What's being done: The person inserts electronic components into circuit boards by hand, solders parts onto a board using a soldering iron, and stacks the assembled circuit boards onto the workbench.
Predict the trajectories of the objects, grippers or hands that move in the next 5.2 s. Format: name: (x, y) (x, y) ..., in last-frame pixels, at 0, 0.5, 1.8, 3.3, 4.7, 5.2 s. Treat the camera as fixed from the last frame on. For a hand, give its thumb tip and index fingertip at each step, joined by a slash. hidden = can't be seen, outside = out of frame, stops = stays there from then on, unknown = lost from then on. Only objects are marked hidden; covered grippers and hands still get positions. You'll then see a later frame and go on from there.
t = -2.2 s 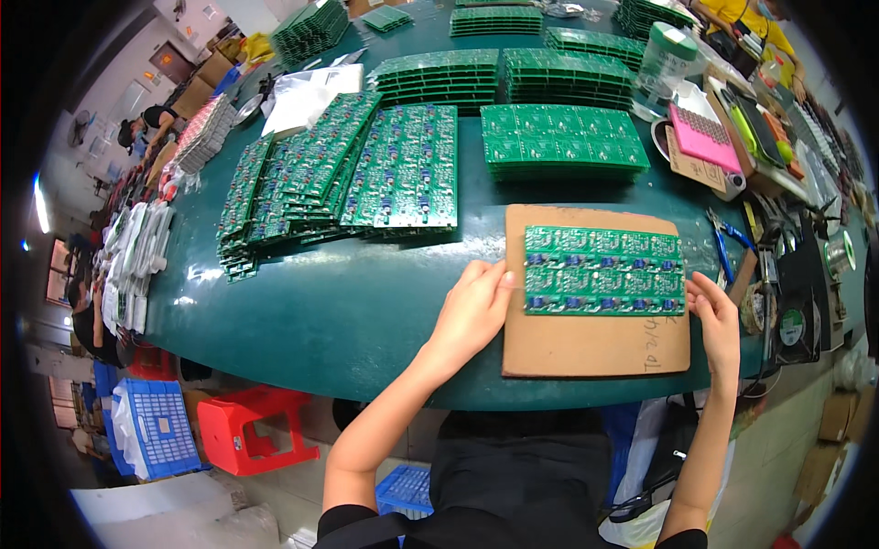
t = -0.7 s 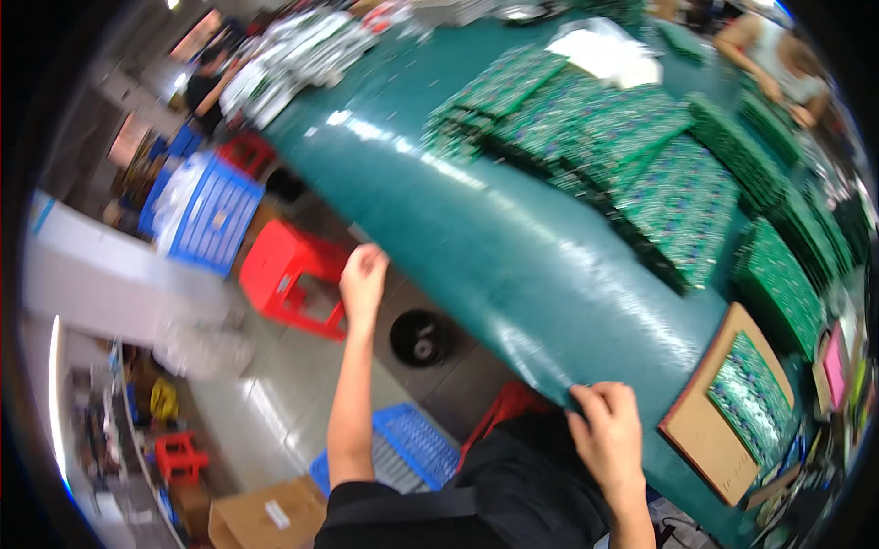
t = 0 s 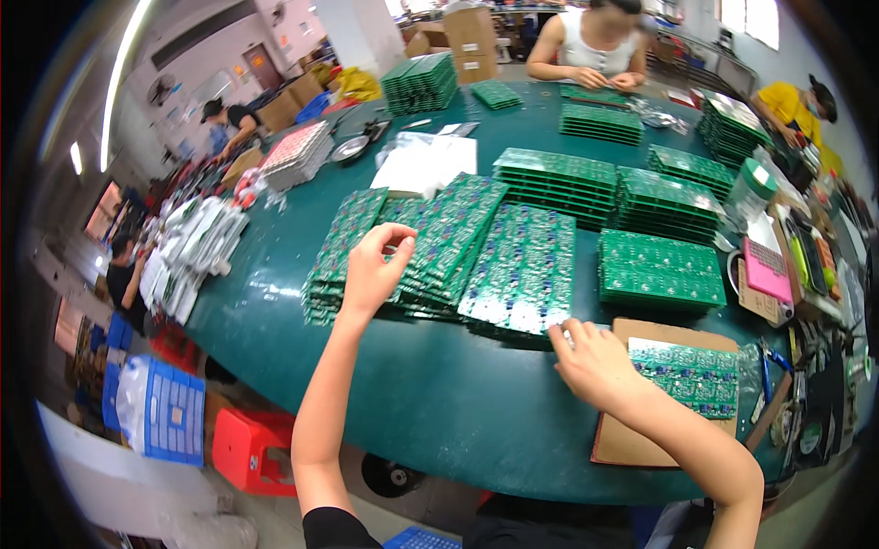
green circuit board panel: (522, 268) (523, 275) (551, 379) (504, 413) stops
anti-static bag with white label: hidden hidden (390, 365) (399, 411) (379, 365) (384, 355)
left hand: (408, 238)/(408, 233) (378, 164)/(378, 165) (349, 374)/(331, 347) (418, 430)/(399, 396) (392, 382)/(377, 336) (377, 378)/(361, 333)
right hand: (574, 360)/(560, 329) (564, 376)/(553, 345) (568, 302)/(556, 297) (440, 429)/(437, 423) (404, 364)/(401, 363) (417, 343)/(412, 332)

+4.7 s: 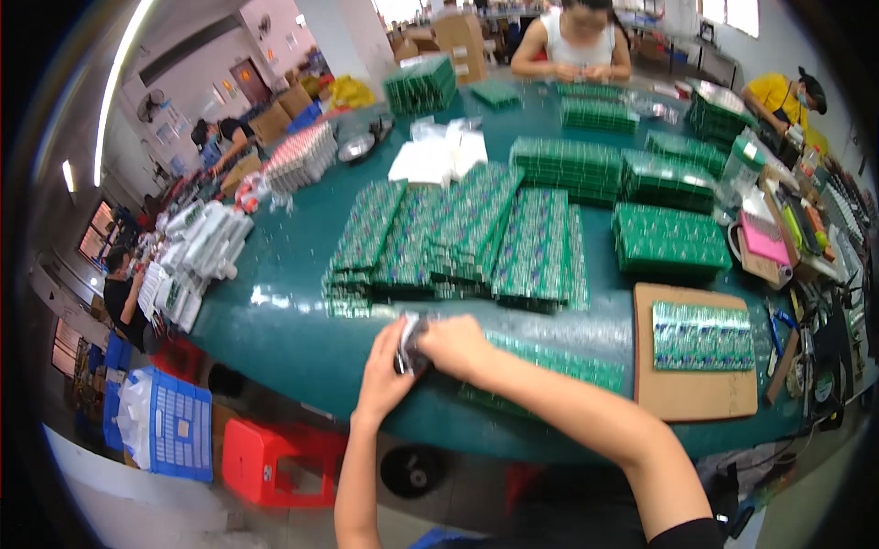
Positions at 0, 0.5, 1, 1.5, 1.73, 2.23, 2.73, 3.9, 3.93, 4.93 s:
green circuit board panel: (549, 371) (549, 371) (547, 386) (546, 393) (533, 393) (533, 393) (533, 393) (533, 393) (533, 393) (559, 412)
anti-static bag with white label: (411, 344) (420, 329) (419, 327) (419, 327) (419, 327) (414, 317) (424, 328) stops
left hand: (420, 365)/(404, 319) (407, 360)/(390, 314) (503, 441)/(510, 419) (510, 443)/(517, 408) (467, 377)/(447, 350) (426, 337)/(414, 313) (488, 393)/(486, 361) (506, 380)/(505, 370) (505, 383)/(503, 371) (526, 448)/(532, 400)
right hand: (432, 345)/(428, 345) (448, 320)/(442, 309) (574, 345)/(562, 337) (538, 337)/(531, 331) (462, 324)/(456, 316) (435, 316)/(428, 305) (549, 348)/(528, 336) (550, 341)/(553, 335) (550, 343)/(554, 337) (551, 352)/(557, 348)

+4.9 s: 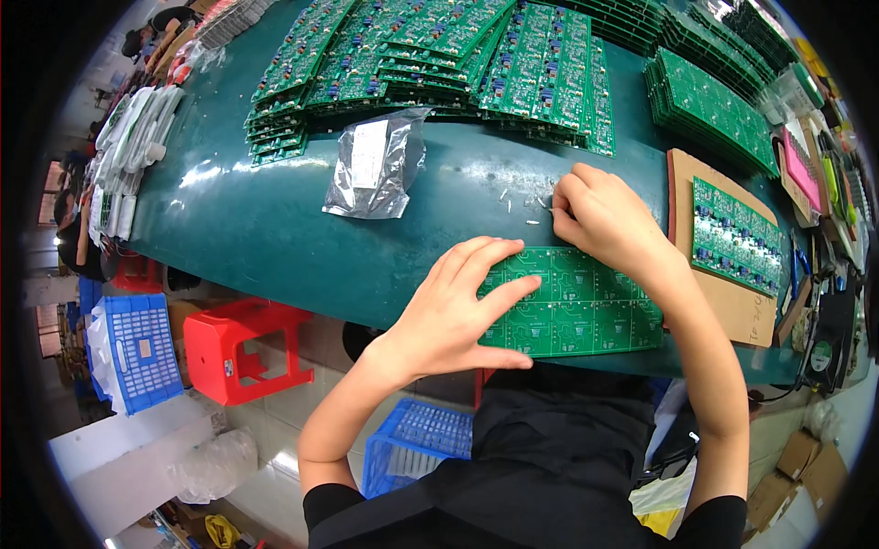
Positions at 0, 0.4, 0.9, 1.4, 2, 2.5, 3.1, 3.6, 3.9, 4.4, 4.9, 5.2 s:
green circuit board panel: (571, 302) (546, 303) (546, 303) (546, 303) (554, 296) (555, 295) (554, 296) (554, 295) (551, 295) (550, 296) (551, 300) (537, 300)
small metal component: hidden (525, 268) (507, 278) (477, 285) (499, 260) (485, 294) (473, 298) (473, 299) (478, 296) (472, 299) hidden hidden
small metal component: hidden hidden hidden hidden hidden hidden hidden hidden hidden hidden (519, 216) (529, 269)
left hand: (517, 343)/(530, 276) (513, 270)/(522, 270) (495, 282)/(503, 291) (471, 295)/(476, 299) (487, 359)/(464, 290) (487, 355)/(462, 291) (487, 355)/(462, 293) (487, 355)/(461, 296) (486, 357)/(458, 300) (488, 352)/(458, 301) (476, 350)/(456, 298) (495, 310)/(485, 282)
right hand: (557, 210)/(564, 205) (523, 277)/(531, 266) (511, 282)/(508, 271) (482, 291)/(483, 280) (507, 264)/(509, 257) (497, 298)/(496, 289) (485, 300)/(484, 289) (487, 302)/(485, 294) (493, 299)/(490, 293) (488, 302)/(484, 297) (535, 224)/(533, 211) (524, 267)/(527, 264)

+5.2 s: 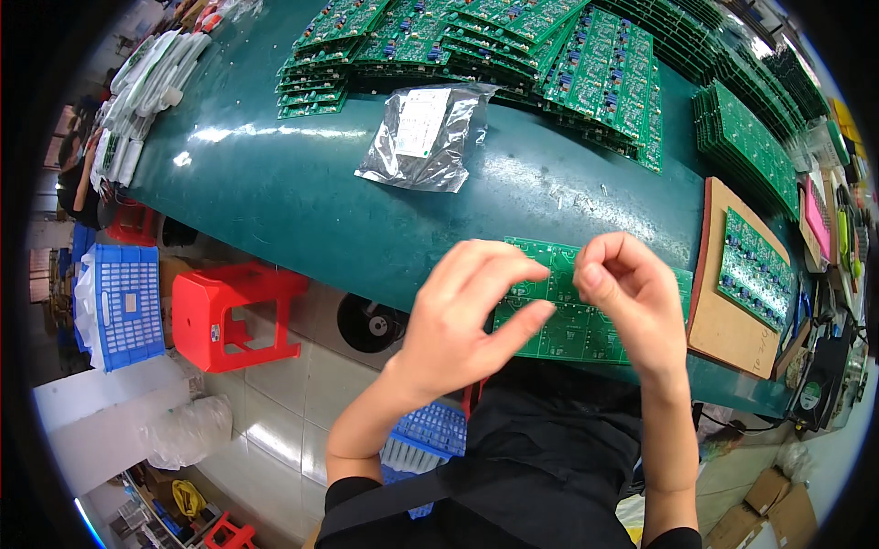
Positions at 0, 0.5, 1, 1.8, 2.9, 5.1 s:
small metal component: (580, 270) (584, 302) (562, 298) (554, 299) (561, 297) hidden
left hand: (539, 307)/(536, 277) (553, 339)/(551, 294) (529, 360)/(534, 269) (523, 354)/(533, 271) unknown
right hand: (577, 268)/(577, 265) (582, 308)/(590, 296) (572, 300)/(577, 292) (569, 316)/(570, 292) (573, 305)/(574, 293) (608, 304)/(619, 300)

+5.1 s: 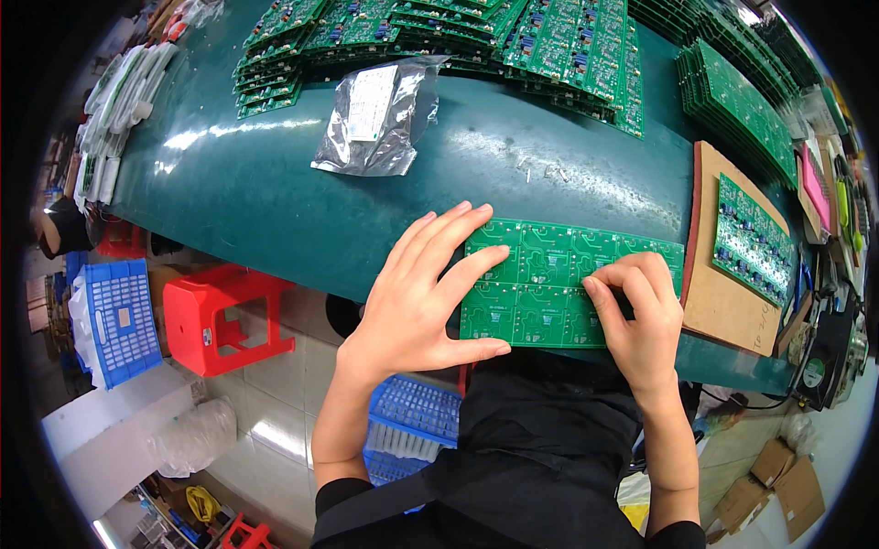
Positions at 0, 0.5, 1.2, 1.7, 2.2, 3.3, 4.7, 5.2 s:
small metal component: hidden hidden hidden hidden (570, 180) (625, 286) hidden hidden
small metal component: hidden hidden hidden hidden hidden hidden (623, 268) (664, 292)
right hand: (593, 283)/(604, 278) (599, 290)/(604, 279) (597, 289)/(599, 277) (600, 292)/(600, 289) (578, 190)/(585, 180) (631, 292)/(640, 288) (644, 293)/(651, 278) (664, 304)/(674, 292)

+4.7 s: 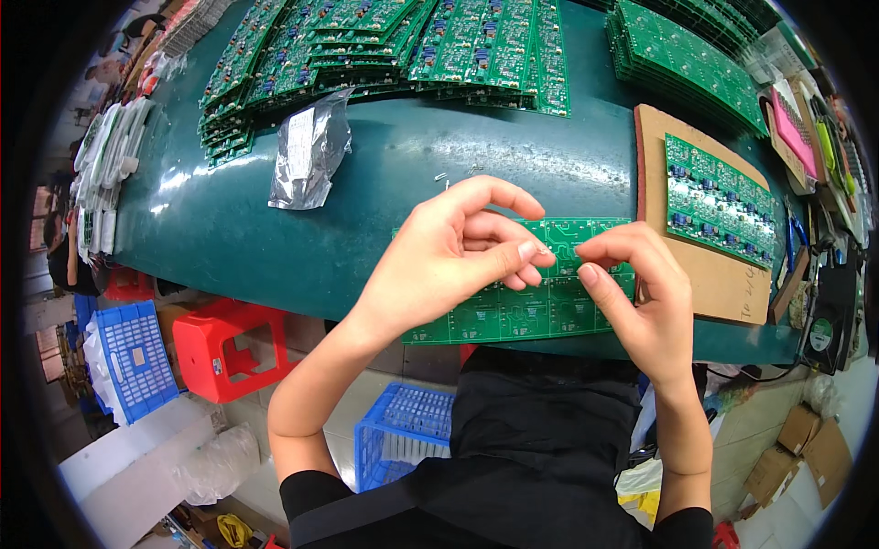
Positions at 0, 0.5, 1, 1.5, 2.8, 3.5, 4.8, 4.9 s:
green circuit board panel: (529, 288) (529, 288) (529, 288) (529, 288) (518, 274) (542, 278) (491, 277) (487, 279)
small metal component: (544, 251) (596, 269) (611, 242) (624, 260) (611, 267) hidden hidden hidden
small metal component: hidden hidden hidden hidden hidden (487, 163) (429, 329) (432, 330)
left hand: (533, 243)/(535, 214) (590, 262)/(592, 233) (606, 249)/(606, 228) (545, 309)/(563, 274) (532, 327)/(556, 300) (504, 263)/(513, 242) (418, 338)/(412, 298) (418, 340)/(413, 297)
right hand: (582, 274)/(585, 256) (601, 282)/(608, 268) (616, 258)/(626, 254) (630, 265)/(636, 256) (621, 271)/(625, 262) (498, 162)/(504, 155) (445, 329)/(435, 324) (445, 330)/(436, 325)

